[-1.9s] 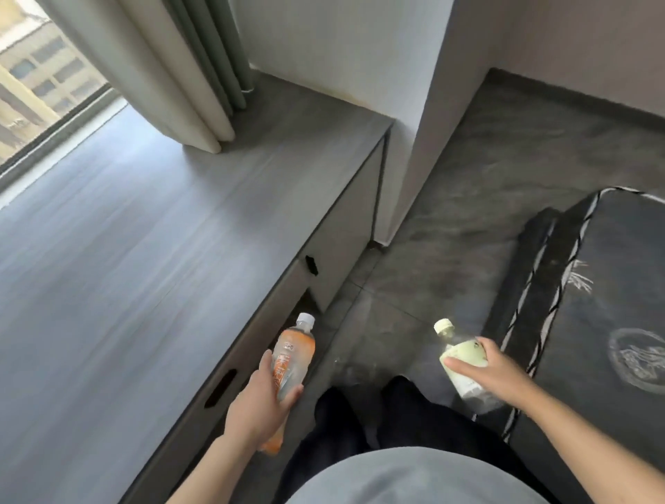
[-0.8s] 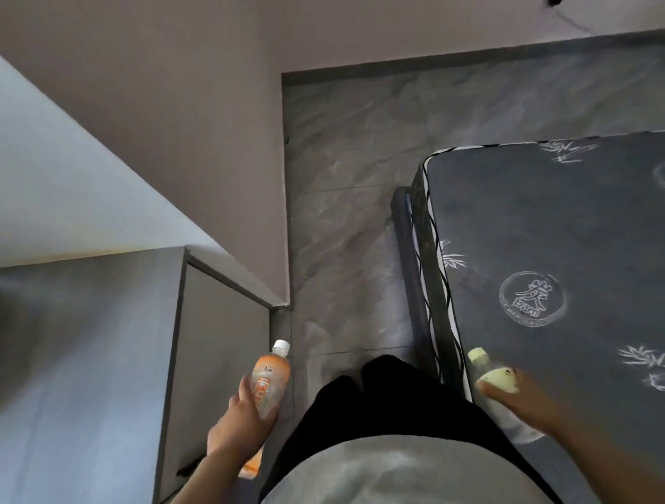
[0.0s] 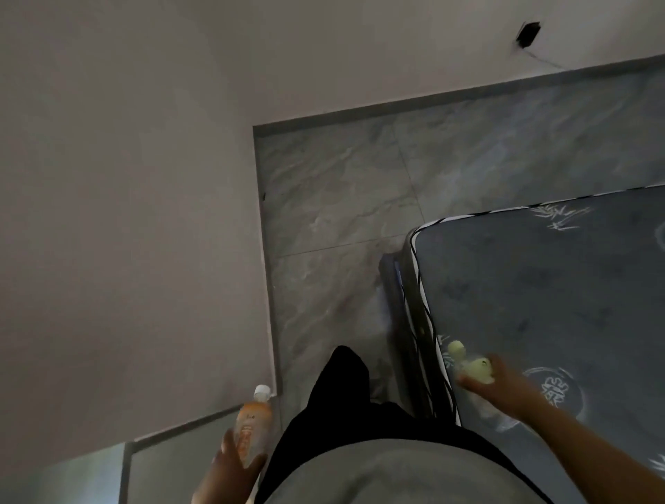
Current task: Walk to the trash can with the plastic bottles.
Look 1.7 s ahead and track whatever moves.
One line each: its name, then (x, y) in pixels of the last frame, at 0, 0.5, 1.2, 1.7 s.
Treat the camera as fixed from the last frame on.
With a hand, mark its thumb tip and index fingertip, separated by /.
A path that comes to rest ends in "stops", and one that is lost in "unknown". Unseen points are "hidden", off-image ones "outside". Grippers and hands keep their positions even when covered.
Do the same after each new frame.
orange-labeled plastic bottle with white cap: (248, 447) (256, 302) (256, 199) (293, 114)
clear plastic bottle with pale green label and cap: (482, 387) (485, 342) (445, 211) (445, 202)
left hand: (263, 459)/(228, 429) (270, 297)/(242, 280) (271, 190)/(257, 194) (303, 114)/(293, 109)
right hand: (454, 381)/(480, 364) (458, 332)/(489, 334) (423, 203)/(447, 208) (427, 195)/(444, 206)

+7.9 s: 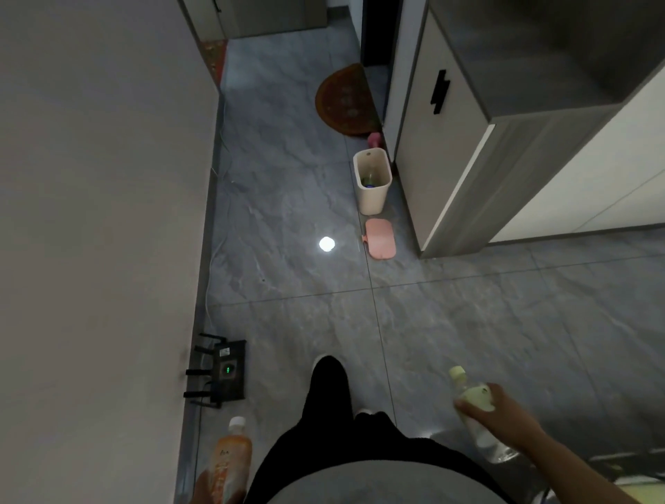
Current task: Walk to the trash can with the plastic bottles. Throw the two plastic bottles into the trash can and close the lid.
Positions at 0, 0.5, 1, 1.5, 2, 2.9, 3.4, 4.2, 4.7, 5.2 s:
orange-labeled plastic bottle with white cap: (229, 480) (231, 321) (227, 289) (210, 213) (230, 154) (269, 99) (336, 126) (364, 187) stops
clear plastic bottle with pale green label and cap: (482, 416) (456, 353) (420, 241) (387, 220) (382, 172) (333, 162) (352, 151) (363, 183) (377, 177) (379, 179)
left hand: outside (247, 296)/(240, 295) (209, 281)/(195, 284) (218, 186)/(201, 190) (243, 123)/(233, 132) (277, 76)/(281, 72) (339, 108)/(354, 104) (366, 171)/(376, 175) (361, 159)/(365, 161) (361, 159)/(365, 160)
right hand: (453, 407)/(479, 395) (425, 342)/(442, 347) (395, 217)/(422, 223) (363, 193)/(389, 206) (364, 143)/(387, 157) (327, 131)/(343, 154) (354, 124)/(367, 145) (363, 165)/(376, 174) (371, 166)/(387, 168) (372, 172)/(384, 174)

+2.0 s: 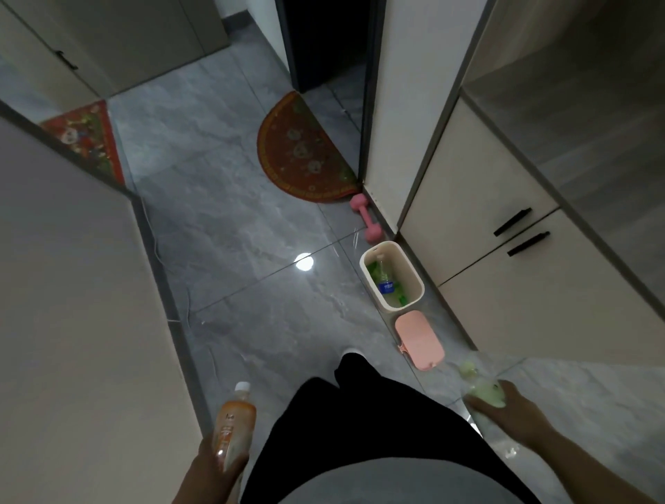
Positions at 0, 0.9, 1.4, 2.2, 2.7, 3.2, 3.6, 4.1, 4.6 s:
orange-labeled plastic bottle with white cap: (231, 445) (235, 270) (334, 252) (380, 286) stops
clear plastic bottle with pale green label and cap: (492, 409) (404, 404) (393, 322) (391, 305) (396, 278) stops
left hand: (252, 451)/(229, 434) (245, 261)/(243, 235) (343, 248)/(356, 226) (382, 278)/(396, 278) (374, 270)/(379, 268) (374, 269)/(378, 267) (375, 254)/(379, 251) (380, 244)/(390, 240) (383, 246)/(391, 240)
right hand: (465, 397)/(493, 387) (382, 370)/(415, 389) (388, 291)/(412, 306) (387, 288)/(406, 292) (389, 274)/(409, 268) (394, 282)/(409, 279) (406, 319)/(413, 322) (396, 327)/(398, 328) (401, 331)/(402, 332)

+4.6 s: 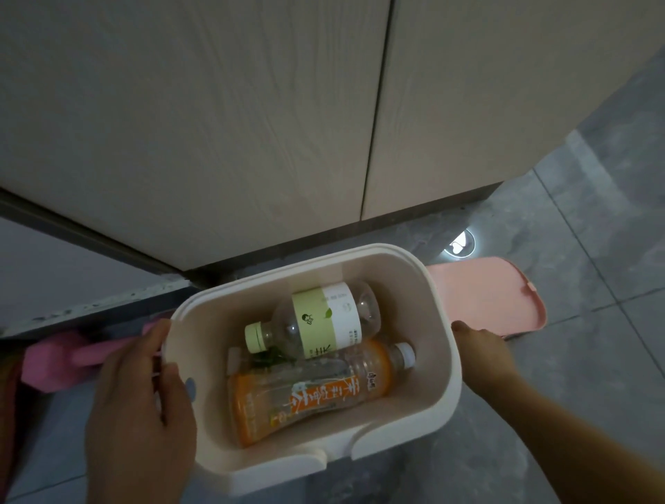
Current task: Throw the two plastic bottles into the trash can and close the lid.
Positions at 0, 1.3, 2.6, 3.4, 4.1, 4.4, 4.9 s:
pink trash can lid: (480, 299) (475, 329) (296, 364) (302, 359) (303, 356) stops
left hand: (181, 361)/(175, 318) (188, 390)/(213, 365) (155, 412)/(173, 376) (163, 413)/(185, 381) (172, 426)/(177, 369) (173, 425)/(169, 368) (170, 432)/(169, 369)
right hand: (450, 342)/(449, 338) (615, 437)/(622, 470) (390, 404)/(438, 358) (395, 392)/(436, 328) (405, 392)/(441, 327) (406, 393)/(434, 337) (407, 389)/(441, 318)

